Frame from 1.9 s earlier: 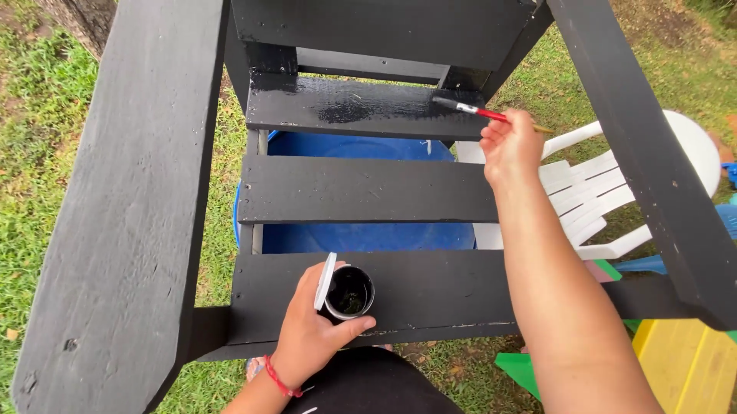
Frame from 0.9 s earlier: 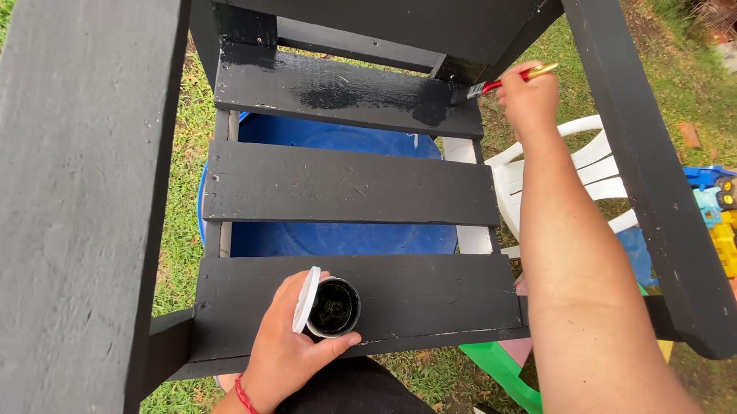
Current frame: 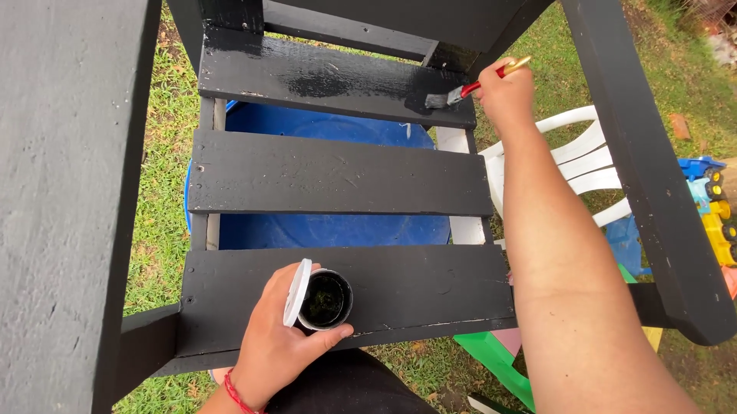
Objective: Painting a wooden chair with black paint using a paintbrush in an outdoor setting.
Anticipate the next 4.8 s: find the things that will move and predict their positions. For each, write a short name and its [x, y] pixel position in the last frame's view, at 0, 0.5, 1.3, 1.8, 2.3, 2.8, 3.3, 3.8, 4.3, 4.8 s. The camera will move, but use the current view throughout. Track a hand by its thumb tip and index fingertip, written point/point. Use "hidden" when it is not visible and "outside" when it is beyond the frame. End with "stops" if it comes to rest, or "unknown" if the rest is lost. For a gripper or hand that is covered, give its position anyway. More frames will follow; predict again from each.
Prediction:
red-handled paintbrush: [474, 86] [473, 93] [508, 64] [501, 76] [511, 74] [506, 62] [506, 67] [482, 50] [480, 53] [477, 65]
right hand: [494, 68]/[488, 79] [489, 84]/[487, 84] [528, 63]/[525, 63] [515, 63]/[515, 67] [526, 64]/[529, 65] [516, 55]/[515, 58] [519, 52]/[521, 65] [487, 41]/[476, 57] [495, 42]/[485, 61] [491, 51]/[481, 68]

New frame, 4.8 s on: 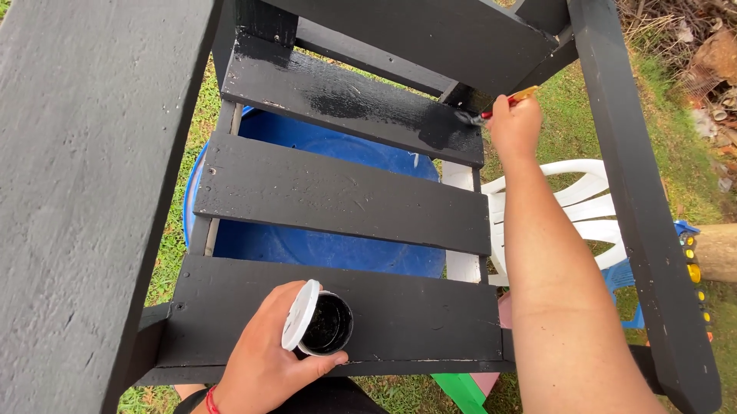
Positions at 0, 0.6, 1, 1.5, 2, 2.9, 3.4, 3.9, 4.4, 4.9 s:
red-handled paintbrush: [493, 112] [519, 113] [514, 115] [524, 146] [516, 141] [497, 147] [515, 158] [522, 150] [528, 167] [534, 162]
right hand: [508, 100]/[497, 114] [535, 105]/[522, 116] [531, 98]/[516, 113] [541, 139]/[528, 139] [530, 118]/[523, 142] [512, 120]/[501, 150] [535, 137]/[519, 156] [539, 135]/[526, 142] [555, 157]/[535, 165] [555, 168]/[551, 166]

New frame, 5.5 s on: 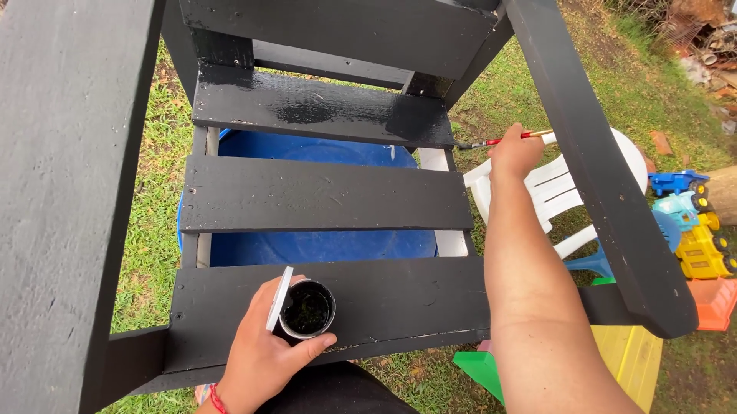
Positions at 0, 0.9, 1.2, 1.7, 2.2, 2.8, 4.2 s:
red-handled paintbrush: [500, 140] [476, 154] [464, 146] [443, 135] [452, 147] [473, 151] [481, 162]
right hand: [522, 129]/[514, 137] [481, 149]/[478, 149] [470, 140]/[463, 142] [454, 133]/[443, 134] [460, 144]/[455, 142] [480, 151]/[474, 146] [491, 161]/[483, 161]

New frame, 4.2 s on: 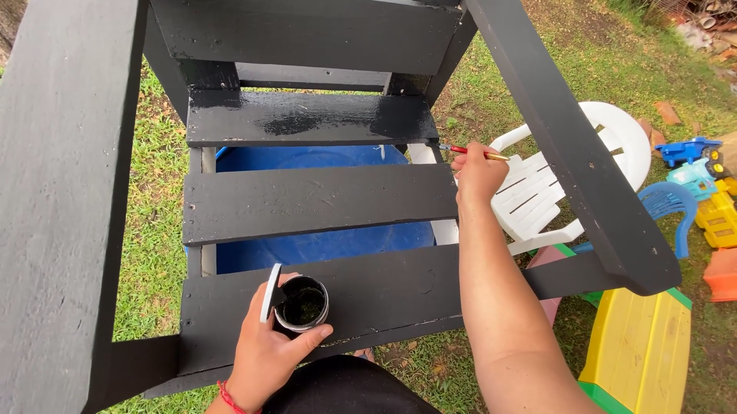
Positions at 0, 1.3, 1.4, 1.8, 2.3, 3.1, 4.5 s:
red-handled paintbrush: [463, 149] [475, 148] [480, 147] [455, 139] [464, 135] [376, 100] [356, 95]
right hand: [471, 147]/[465, 148] [487, 145]/[480, 147] [494, 144]/[488, 145] [463, 136]/[455, 140] [475, 132]/[469, 133] [381, 87]/[373, 100] [361, 81]/[354, 92]

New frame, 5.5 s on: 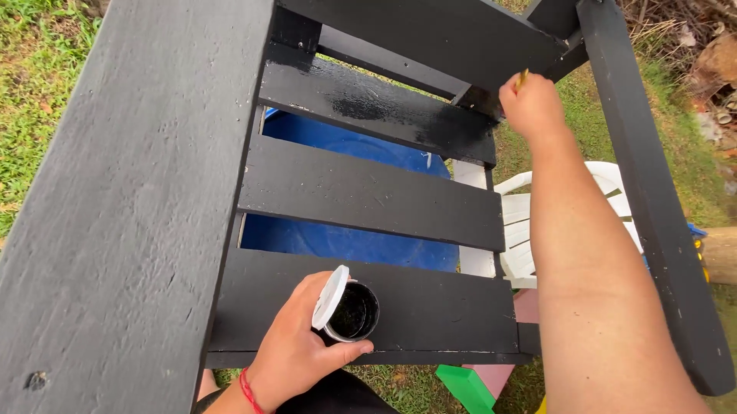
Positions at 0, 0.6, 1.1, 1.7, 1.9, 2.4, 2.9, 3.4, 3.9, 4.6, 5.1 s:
red-handled paintbrush: [512, 92] [493, 106] [421, 85] [406, 95] [431, 113] [423, 119] [480, 132] [433, 113] [458, 143] [464, 125] [492, 136]
right hand: [511, 83]/[518, 105] [499, 82]/[505, 106] [430, 72]/[422, 82] [416, 85]/[404, 92] [439, 96]/[432, 109] [428, 101]/[422, 126] [491, 117]/[495, 145] [439, 107]/[428, 112] [456, 147]/[445, 142] [467, 116]/[471, 131] [497, 121]/[496, 144]

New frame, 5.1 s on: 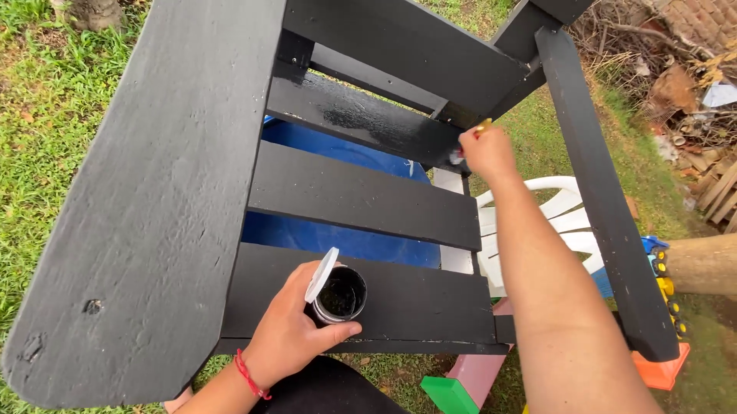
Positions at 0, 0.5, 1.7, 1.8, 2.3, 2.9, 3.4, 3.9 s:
red-handled paintbrush: [466, 145] [474, 131] [393, 119] [409, 127] [368, 103] [350, 105] [410, 103] [402, 103]
right hand: [470, 131]/[471, 152] [475, 123]/[480, 138] [398, 110]/[395, 124] [414, 114]/[414, 133] [371, 96]/[362, 103] [359, 97]/[350, 104] [412, 109]/[416, 124] [404, 100]/[398, 117]

